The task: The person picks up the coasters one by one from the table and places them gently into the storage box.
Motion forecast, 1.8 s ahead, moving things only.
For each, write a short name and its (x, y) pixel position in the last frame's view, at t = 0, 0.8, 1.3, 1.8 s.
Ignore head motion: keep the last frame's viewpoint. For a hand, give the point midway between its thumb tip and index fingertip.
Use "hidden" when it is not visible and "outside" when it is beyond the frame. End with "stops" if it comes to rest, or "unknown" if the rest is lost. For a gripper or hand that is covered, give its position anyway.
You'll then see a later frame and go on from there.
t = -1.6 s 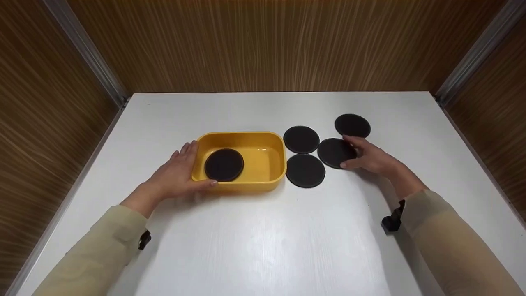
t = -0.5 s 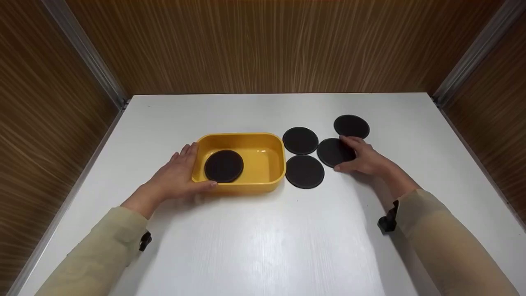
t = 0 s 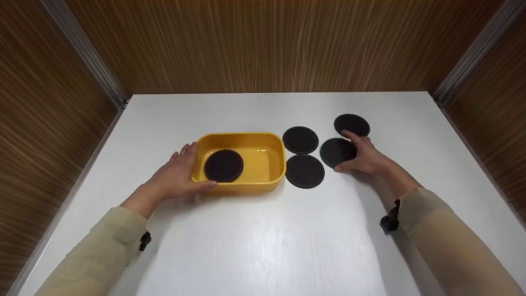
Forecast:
right hand: (343, 148) (348, 144) (354, 147) (357, 141)

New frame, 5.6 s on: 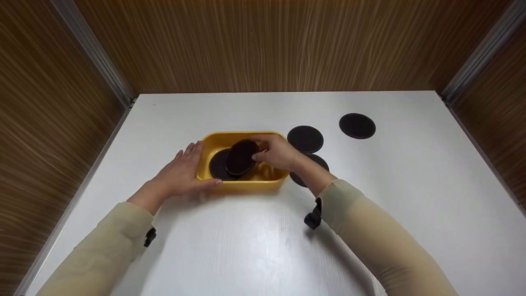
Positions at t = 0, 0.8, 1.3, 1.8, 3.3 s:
round black coaster: (242, 157) (232, 162) stops
right hand: (254, 146) (248, 153) (247, 153) (255, 141) (369, 114)

